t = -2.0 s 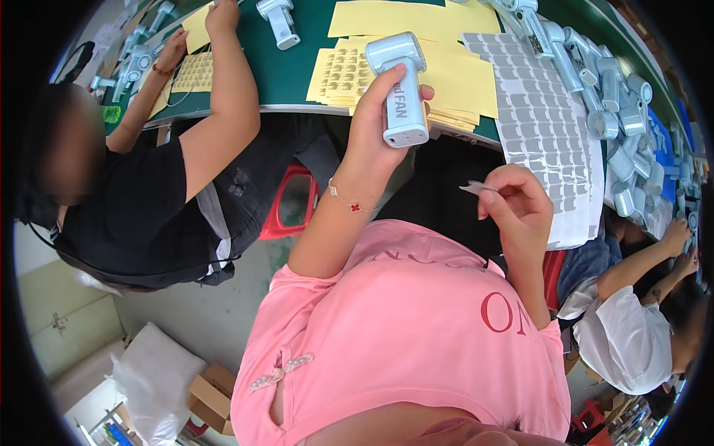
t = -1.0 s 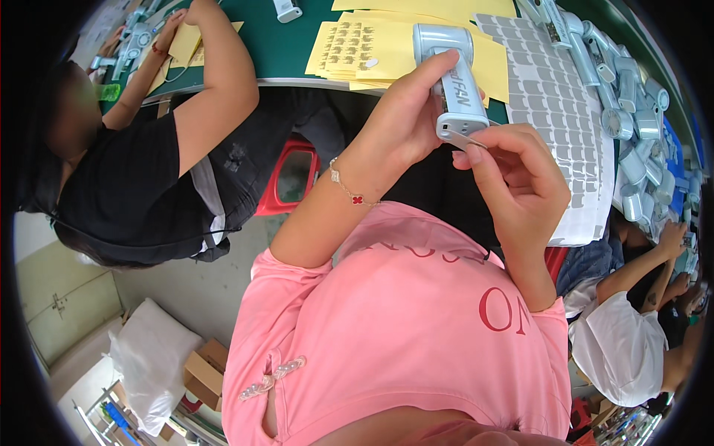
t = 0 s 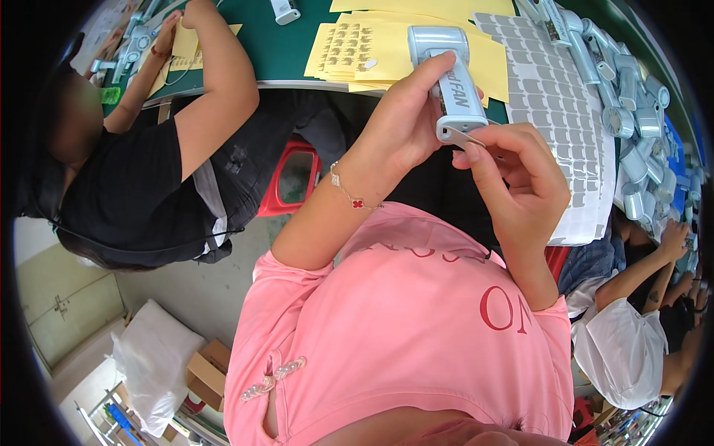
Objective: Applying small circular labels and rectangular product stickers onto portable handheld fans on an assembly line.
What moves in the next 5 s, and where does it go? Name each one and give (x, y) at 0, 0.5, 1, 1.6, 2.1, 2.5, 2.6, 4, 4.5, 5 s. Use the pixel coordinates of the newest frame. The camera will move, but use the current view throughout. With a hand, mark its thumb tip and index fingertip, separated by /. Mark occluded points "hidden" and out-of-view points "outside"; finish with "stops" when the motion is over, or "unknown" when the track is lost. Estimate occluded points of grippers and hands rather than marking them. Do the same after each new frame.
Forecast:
light blue handheld fan: (451, 84) (445, 84) (443, 85) (437, 89) (458, 103) (454, 70) (427, 29) (299, 5) stops
light blue handheld fan: hidden hidden hidden hidden hidden outside outside (422, 47) (433, 50) (398, 44)
gray rectangular sticker: (462, 137) (460, 140) (456, 138) (451, 148) (465, 150) (458, 127) hidden hidden hidden hidden
left hand: (447, 55)/(467, 64) (441, 54)/(458, 61) (438, 57)/(457, 64) (435, 63)/(454, 69) (452, 74)/(477, 87) (451, 44)/(464, 56) (445, 27)/(444, 36) (426, 45)/(429, 57) (406, 29)/(454, 50) (373, 12)/(424, 32)
right hand: (472, 148)/(475, 133) (469, 148)/(473, 136) (468, 146)/(470, 134) (459, 138)/(527, 88) (501, 131)/(489, 111) (446, 135)/(484, 80) (451, 137)/(487, 67) (528, 89)/(526, 79) (529, 98)/(527, 87) (549, 97)/(551, 91)

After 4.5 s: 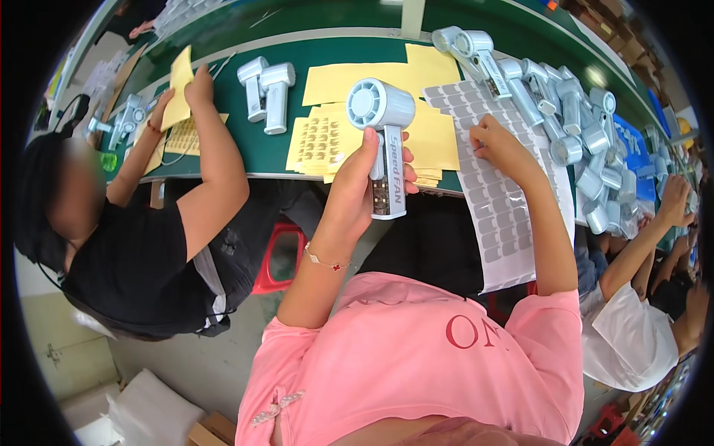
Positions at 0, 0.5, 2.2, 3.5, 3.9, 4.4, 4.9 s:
light blue handheld fan: (385, 145) (358, 142) (382, 167) (381, 170) (373, 174) (315, 55) (317, 65)
gray rectangular sticker: hidden (493, 148) (402, 213) (405, 210) (395, 212) hidden hidden
left hand: (362, 128)/(405, 136) (336, 114)/(379, 124) (371, 141)/(403, 145) (371, 148)/(398, 151) (363, 149)/(390, 151) (339, 72)/(309, 64) (368, 73)/(346, 59)
right hand: (481, 155)/(477, 146) (497, 151)/(497, 145) (413, 220)/(414, 210) (412, 220)/(416, 208) (410, 206)/(445, 153) (477, 107)/(485, 93) (489, 73)/(506, 80)

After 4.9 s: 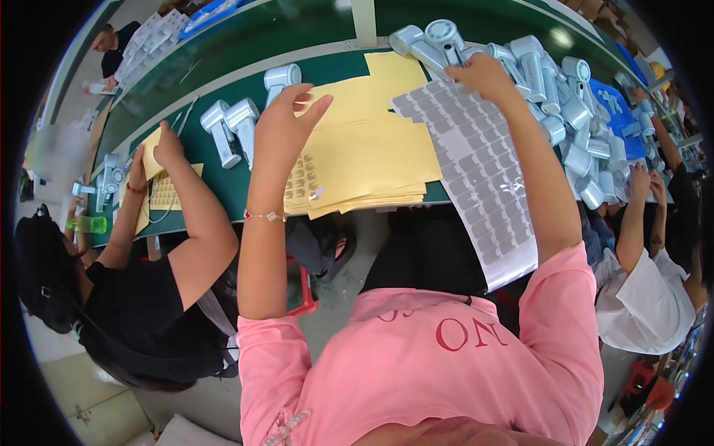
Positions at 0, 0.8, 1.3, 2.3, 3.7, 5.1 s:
light blue handheld fan: (451, 49) (313, 196) (266, 194) (317, 177) (340, 205) (330, 216)
small white round tab: (316, 194) (322, 191) (325, 189) hidden (364, 261) (354, 266)
left hand: (327, 101)/(303, 90) (283, 195)/(331, 172) (258, 185)/(276, 173) (324, 167)/(322, 174) (306, 171)/(371, 174) (298, 180)/(366, 182)
right hand: (451, 69)/(471, 72) (346, 201)/(349, 228) (337, 191)/(333, 181) (353, 193)/(355, 189) (377, 256)/(373, 245) (365, 262)/(364, 252)

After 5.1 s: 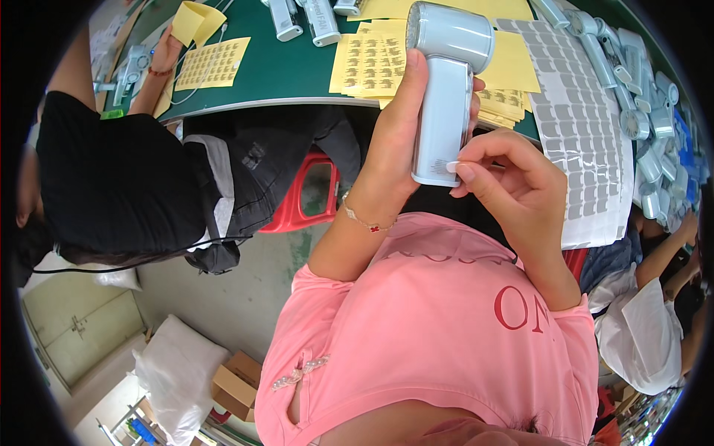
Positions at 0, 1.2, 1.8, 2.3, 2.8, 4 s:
light blue handheld fan: (445, 95) (265, 29) (247, 29) stops
light blue handheld fan: (550, 11) (550, 11) outside outside (396, 67) (374, 63)
small white round tab: (453, 167) (523, 147) (524, 43) outside (486, 84) hidden
left hand: (402, 45)/(477, 80) (275, 14)/(265, 35) (310, 21)/(280, 14) (424, 15)/(437, 20) (339, 52)/(411, 42) (392, 47)/(388, 68)
right hand: (463, 167)/(463, 156) (525, 152)/(532, 147) outside outside (491, 77)/(486, 80) (414, 68)/(422, 68)

